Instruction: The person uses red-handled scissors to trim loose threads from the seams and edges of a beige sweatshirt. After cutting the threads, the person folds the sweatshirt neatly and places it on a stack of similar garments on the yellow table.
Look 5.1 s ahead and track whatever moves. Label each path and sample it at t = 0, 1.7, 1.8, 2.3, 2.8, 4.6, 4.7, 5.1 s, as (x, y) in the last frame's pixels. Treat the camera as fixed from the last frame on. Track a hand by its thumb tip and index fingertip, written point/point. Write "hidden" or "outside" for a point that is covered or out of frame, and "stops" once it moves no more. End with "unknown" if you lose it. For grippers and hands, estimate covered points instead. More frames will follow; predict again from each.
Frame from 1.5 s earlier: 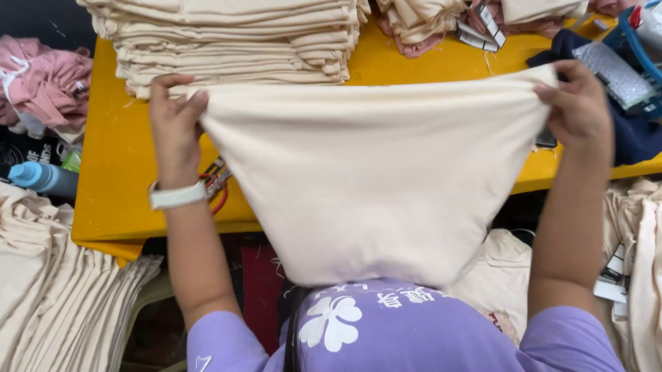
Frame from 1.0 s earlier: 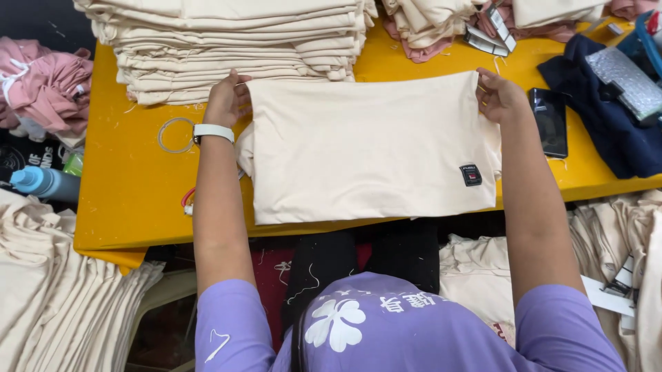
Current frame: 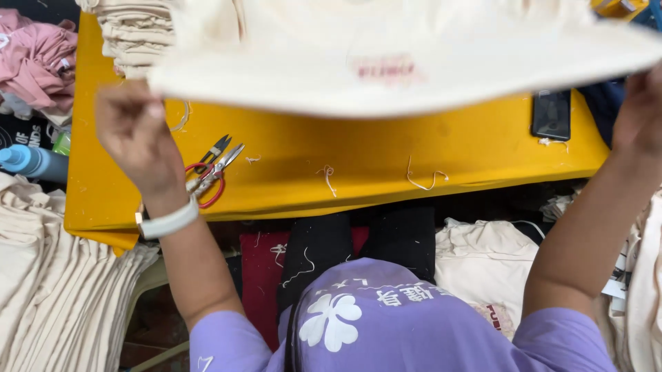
cream FUBU T-shirt: (388, 57) (379, 108) (365, 69) outside outside (33, 234) stops
cream FUBU T-shirt: (484, 271) (484, 271) (484, 271) (484, 271) (484, 271) (484, 271) (484, 271) (513, 229)
left hand: (161, 106)/(146, 103) (146, 141)/(138, 147) (17, 182)/outside outside unknown
right hand: (631, 94)/(642, 86) (583, 57)/(570, 56) unknown

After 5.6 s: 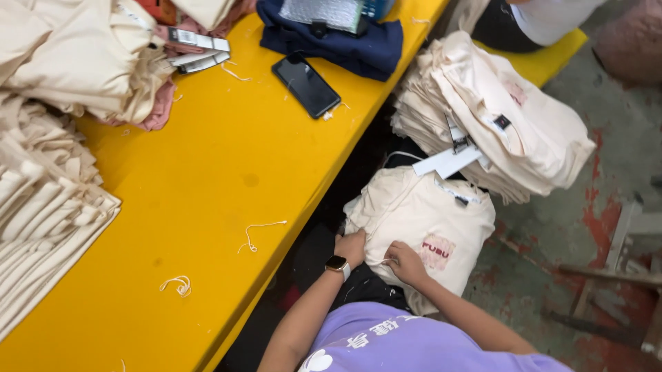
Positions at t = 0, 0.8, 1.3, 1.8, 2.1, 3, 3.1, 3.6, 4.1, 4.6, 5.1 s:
cream FUBU T-shirt: (424, 229) (378, 243) (363, 263) (271, 340) outside (117, 299) (135, 282) (110, 282) (99, 284) (96, 287) (121, 274)
left hand: (365, 250)/(363, 241) (319, 263)/(318, 253) (270, 249)/(262, 241) outside outside (48, 341)/(43, 328) (38, 304)/(35, 295) (34, 285)/(48, 269) (44, 297)/(23, 287) (42, 297)/(30, 289) (33, 301)/(37, 290)
right hand: (381, 262)/(386, 257) (314, 76)/(323, 42) (340, 275)/(328, 250) (439, 196)/(424, 194) (300, 70)/(288, 72) (149, 238)/(124, 225) (105, 241)/(90, 219) (148, 233)/(106, 194) (162, 225)/(124, 183) (157, 229)/(119, 184) (178, 142)/(158, 115)

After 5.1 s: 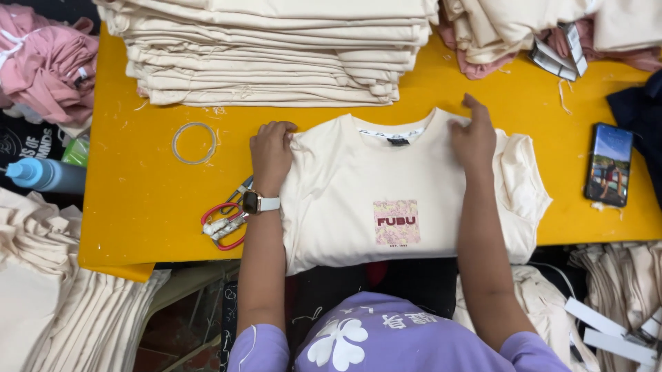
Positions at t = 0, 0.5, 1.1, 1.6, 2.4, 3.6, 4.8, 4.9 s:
small black thread snips: (242, 189) (242, 189) (242, 189) (242, 189) (242, 189) (399, 185) (386, 199) (378, 192)
left hand: (287, 133)/(294, 129) (288, 212)/(300, 206) (329, 244)/(334, 239) (373, 234)/(364, 216) (339, 210)/(336, 197) (401, 195)/(402, 180) (388, 207)/(390, 190) (379, 202)/(381, 186)
right hand: (452, 124)/(468, 97) (493, 224)/(487, 222) (506, 229)/(514, 226) (478, 225)/(484, 205) (441, 227)/(439, 212) (440, 216)/(439, 199) (401, 188)/(401, 190) (397, 192)/(396, 193)

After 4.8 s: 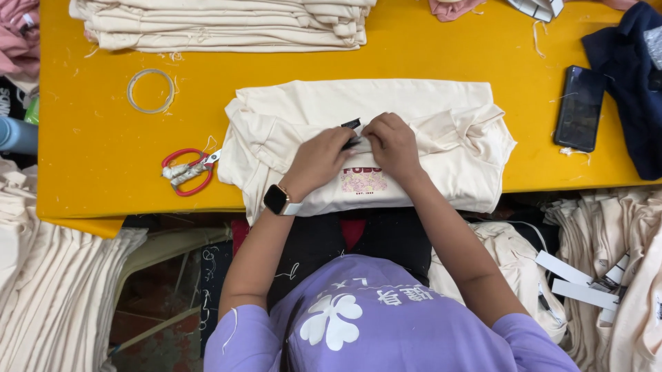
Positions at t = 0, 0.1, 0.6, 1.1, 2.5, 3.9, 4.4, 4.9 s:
small black thread snips: (350, 142) (342, 135) (336, 132) (339, 140) (340, 131) (360, 138) (402, 167) (388, 155)
left hand: (352, 149)/(354, 131) (343, 145)/(345, 129) (335, 145)/(334, 131) (339, 148)/(333, 137) (342, 138)/(335, 135) (372, 147)/(367, 134) (394, 153)/(405, 150) (387, 147)/(394, 147)
right hand: (368, 133)/(367, 134) (363, 136)/(362, 137) (361, 142)/(362, 144) (364, 142)/(364, 141) (375, 123)/(377, 121) (423, 165)/(420, 144) (407, 156)/(411, 148) (405, 155)/(405, 149)

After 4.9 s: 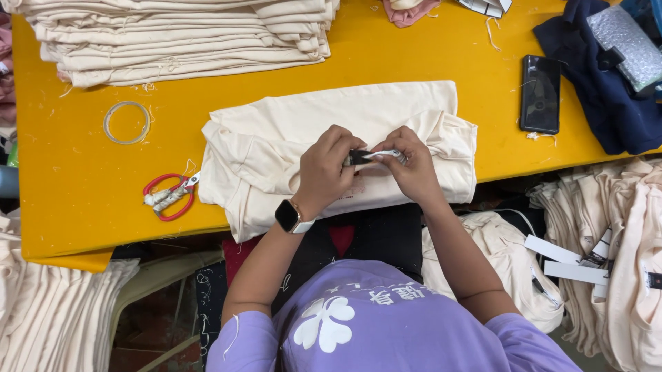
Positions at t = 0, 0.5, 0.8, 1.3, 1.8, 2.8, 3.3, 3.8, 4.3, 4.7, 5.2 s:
small black thread snips: (357, 157) (359, 159) (352, 156) (355, 155) (355, 145) (365, 161) (354, 154) (367, 163) (356, 161) (353, 158) (159, 160)
left hand: (355, 149)/(362, 149) (348, 150)/(360, 148) (353, 162)/(352, 146) (356, 158)/(359, 147) (358, 149)/(358, 138) (355, 164)/(368, 155) (352, 163)/(364, 154) (351, 167)/(366, 156) (362, 167)/(355, 155) (353, 158)/(348, 152) (200, 156)/(186, 145)
right hand: (376, 156)/(375, 150) (372, 161)/(372, 158) (373, 162)/(372, 160) (371, 164)/(371, 162) (371, 164)/(370, 160) (385, 159)/(379, 143) (384, 157)/(379, 143) (382, 158)/(378, 144) (388, 156)/(384, 144) (389, 156)/(385, 142) (401, 143)/(396, 130)

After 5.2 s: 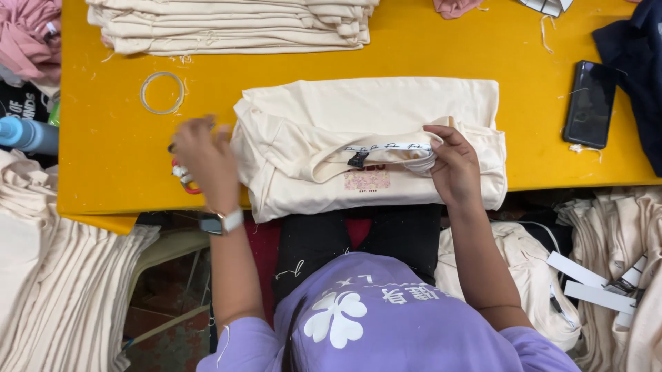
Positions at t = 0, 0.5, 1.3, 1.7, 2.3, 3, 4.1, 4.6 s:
cream FUBU T-shirt: (370, 145) (373, 144) (372, 145) (370, 144) (376, 149) (378, 149) (383, 149) (376, 152)
left hand: (230, 134)/(218, 122) (298, 160)/(305, 134) (303, 170)/(316, 151) (301, 169)/(315, 152) (432, 204)/(435, 209) (393, 109)/(380, 108) (336, 174)/(344, 161) (332, 202)/(342, 197)
right hand: (434, 142)/(430, 128) (481, 129)/(483, 115) (485, 135)/(483, 124) (487, 142)/(486, 129) (460, 135)/(457, 128) (440, 148)/(414, 143) (372, 175)/(359, 180) (323, 158)/(310, 149)

